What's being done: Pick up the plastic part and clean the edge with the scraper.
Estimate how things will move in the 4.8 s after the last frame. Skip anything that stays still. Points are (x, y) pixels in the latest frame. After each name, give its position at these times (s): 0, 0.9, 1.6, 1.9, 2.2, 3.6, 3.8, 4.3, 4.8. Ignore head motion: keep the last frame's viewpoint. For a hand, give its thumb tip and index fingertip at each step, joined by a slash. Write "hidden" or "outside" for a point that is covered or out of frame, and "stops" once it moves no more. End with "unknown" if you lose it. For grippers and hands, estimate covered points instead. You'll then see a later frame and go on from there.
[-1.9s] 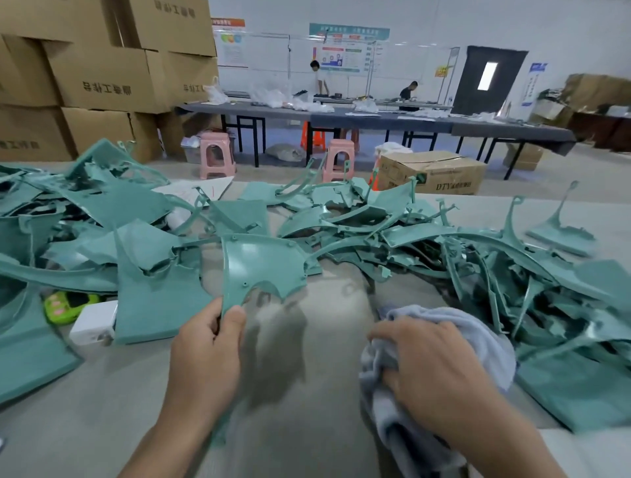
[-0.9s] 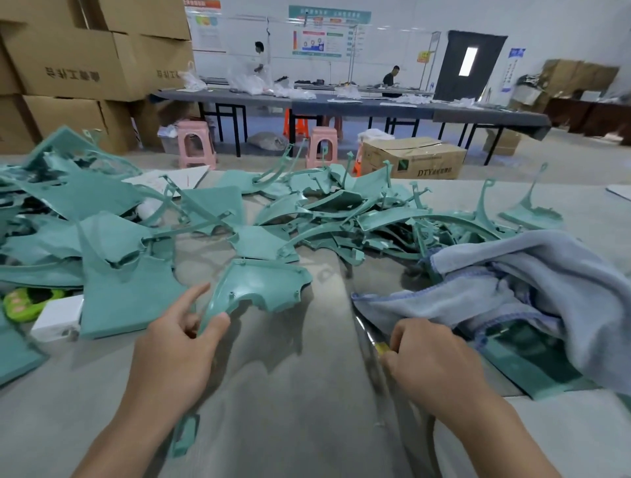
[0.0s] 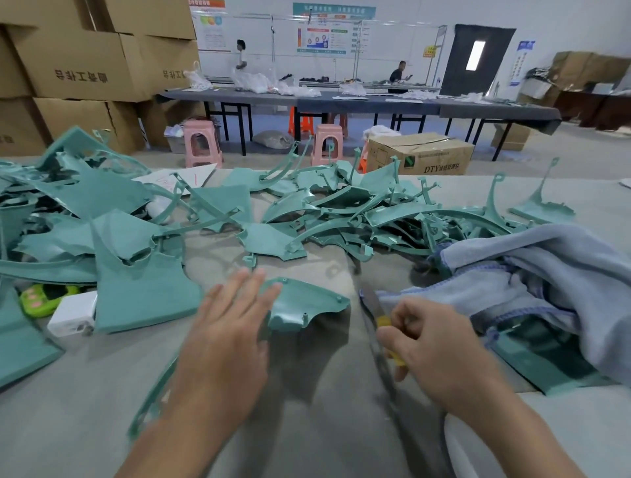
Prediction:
green plastic part with long arm: (294, 301) (283, 305) (282, 307) (279, 300) (303, 344) (300, 300) (294, 301) (306, 306) (306, 354)
yellow-handled scraper: (383, 321) (365, 325) (359, 329) (384, 304) (354, 320) (362, 294) (329, 302) (372, 302) (359, 330)
left hand: (260, 351)/(271, 285) (268, 329)/(278, 302) (271, 324)/(280, 301) (254, 294)/(260, 312) (280, 327)/(288, 327) (284, 320)/(294, 309) (283, 318)/(291, 317) (292, 328)/(306, 308) (295, 362)/(289, 310)
right hand: (377, 329)/(395, 343) (367, 327)/(376, 343) (361, 330)/(372, 345) (384, 312)/(378, 321) (345, 328)/(344, 335) (361, 294)/(362, 311) (327, 307)/(333, 323) (376, 303)/(377, 318) (356, 340)/(368, 342)

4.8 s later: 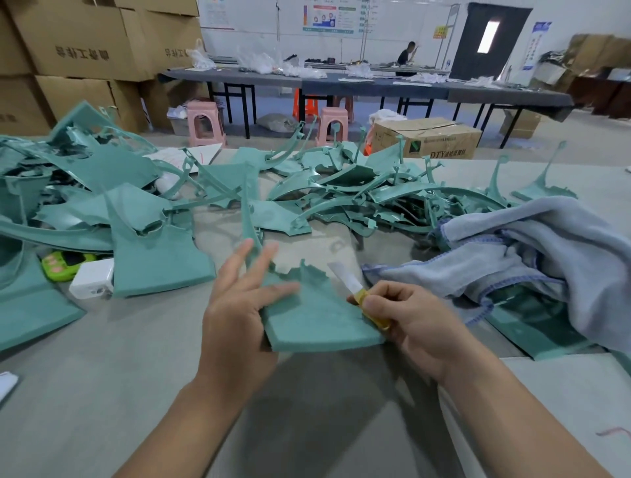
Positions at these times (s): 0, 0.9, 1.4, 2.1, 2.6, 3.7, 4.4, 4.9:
green plastic part with long arm: (311, 315) (278, 252) (306, 271) (308, 277) (300, 280) (271, 317) (276, 317) (275, 324)
yellow-handled scraper: (361, 295) (361, 280) (324, 304) (407, 272) (407, 271) (379, 281) (330, 297) (344, 298)
left hand: (300, 323)/(295, 276) (272, 287)/(283, 277) (272, 308)/(293, 268) (269, 309)/(293, 269) (270, 310)/(291, 275) (259, 305)/(264, 295) (256, 276)/(262, 295) (256, 285)/(267, 303)
right hand: (358, 303)/(369, 306) (359, 291)/(357, 292) (326, 307)/(331, 316) (411, 267)/(416, 288) (411, 273)/(414, 294) (381, 279)/(391, 298) (331, 301)/(343, 315) (348, 298)/(355, 307)

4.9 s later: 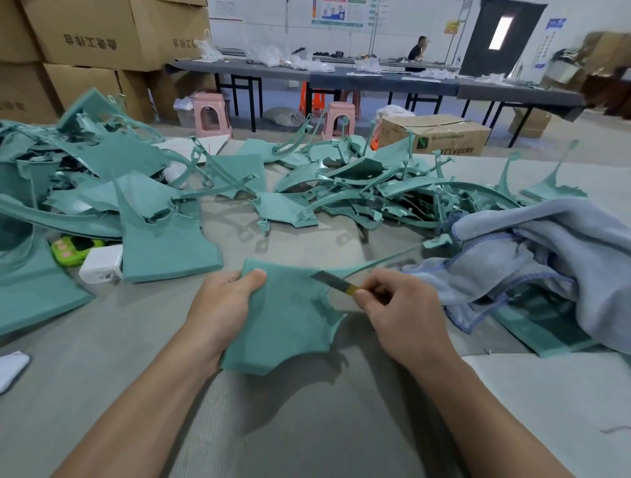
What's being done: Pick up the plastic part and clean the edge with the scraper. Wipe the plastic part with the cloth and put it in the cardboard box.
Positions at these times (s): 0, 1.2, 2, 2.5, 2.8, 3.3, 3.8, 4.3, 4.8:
green plastic part with long arm: (282, 313) (274, 315) (270, 299) (264, 289) (255, 273) (272, 280) (236, 262) (260, 264) (308, 256)
blue-grey cloth: (537, 258) (537, 258) (537, 258) (537, 258) (537, 258) (537, 258) (537, 258) (551, 250) (478, 277)
yellow-handled scraper: (351, 290) (344, 315) (343, 296) (349, 287) (336, 289) (300, 319) (339, 333) stops
left hand: (264, 274)/(274, 292) (257, 282)/(263, 294) (250, 273)/(254, 283) (243, 271)/(256, 278) (226, 265)/(240, 263) (245, 274)/(258, 279) (213, 257)/(229, 247) (239, 261)/(245, 255) (265, 278)/(276, 272)
right hand: (355, 290)/(362, 299) (352, 314)/(346, 313) (344, 301)/(343, 299) (352, 290)/(349, 293) (336, 294)/(335, 307) (306, 322)/(310, 331) (407, 276)/(400, 261) (425, 247)/(423, 249) (281, 306)/(273, 275)

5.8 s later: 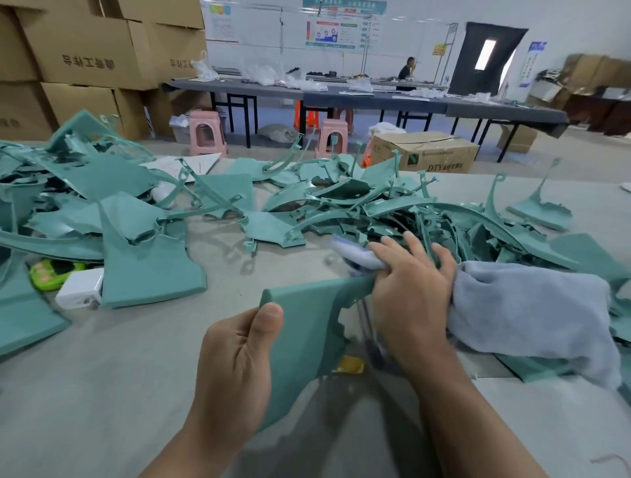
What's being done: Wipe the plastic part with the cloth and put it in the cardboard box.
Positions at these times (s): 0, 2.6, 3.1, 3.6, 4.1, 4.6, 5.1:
green plastic part with long arm: (301, 330) (252, 266) (254, 271) (266, 301) (286, 317) (303, 325) (301, 324)
blue-grey cloth: (508, 307) (442, 346) (463, 357) (491, 364) (501, 361) (498, 355) (503, 351)
left hand: (274, 303)/(256, 349) (226, 296)/(234, 293) (221, 270)/(296, 300) (251, 285)/(284, 280) (281, 315)/(289, 294) (296, 325)/(295, 320) (295, 323)/(293, 339)
right hand: (390, 267)/(372, 250) (245, 353)/(210, 312) (248, 356)/(237, 335) (301, 286)/(296, 255) (333, 283)/(319, 271) (334, 267)/(340, 288) (323, 233)/(331, 265)

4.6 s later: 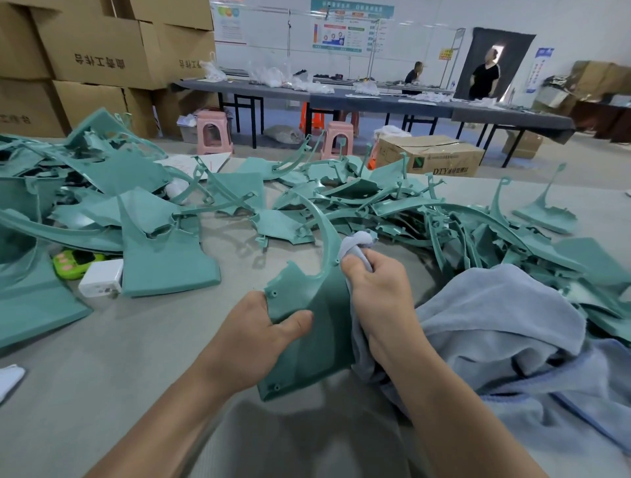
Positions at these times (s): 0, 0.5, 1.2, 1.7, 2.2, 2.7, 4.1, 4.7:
green plastic part with long arm: (315, 315) (313, 315) (302, 306) (293, 294) (300, 271) (278, 310) (322, 267) (325, 289)
blue-grey cloth: (503, 345) (509, 341) (504, 341) (496, 355) (490, 354) (492, 355) (460, 327) (460, 327)
left hand: (309, 314)/(308, 310) (308, 313)/(306, 328) (293, 299)/(301, 289) (277, 288)/(282, 286) (274, 286)/(290, 300) (260, 280)/(279, 286) (309, 345)/(333, 275) (297, 299)/(281, 261)
right hand: (345, 261)/(350, 282) (334, 230)/(343, 259) (327, 243)/(337, 272) (342, 294)/(330, 309) (321, 318)/(312, 269) (313, 320)/(302, 265) (303, 302)/(299, 280) (346, 305)/(337, 294)

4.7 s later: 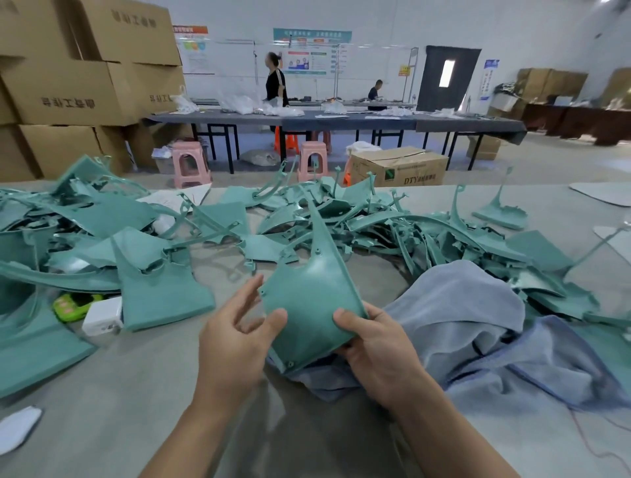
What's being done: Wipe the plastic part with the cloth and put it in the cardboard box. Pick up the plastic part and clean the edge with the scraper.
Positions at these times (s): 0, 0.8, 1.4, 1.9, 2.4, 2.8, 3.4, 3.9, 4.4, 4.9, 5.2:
blue-grey cloth: (468, 335) (468, 335) (468, 335) (468, 335) (468, 335) (468, 335) (468, 335) (468, 335) (468, 335) (415, 323) (436, 319)
green plastic part with long arm: (164, 292) (164, 292) (164, 292) (164, 292) (164, 292) (164, 292) (163, 283) (219, 271) (177, 293) (219, 310) (223, 309)
left hand: (288, 312)/(270, 281) outside unknown
right hand: (331, 312)/(322, 304) outside unknown

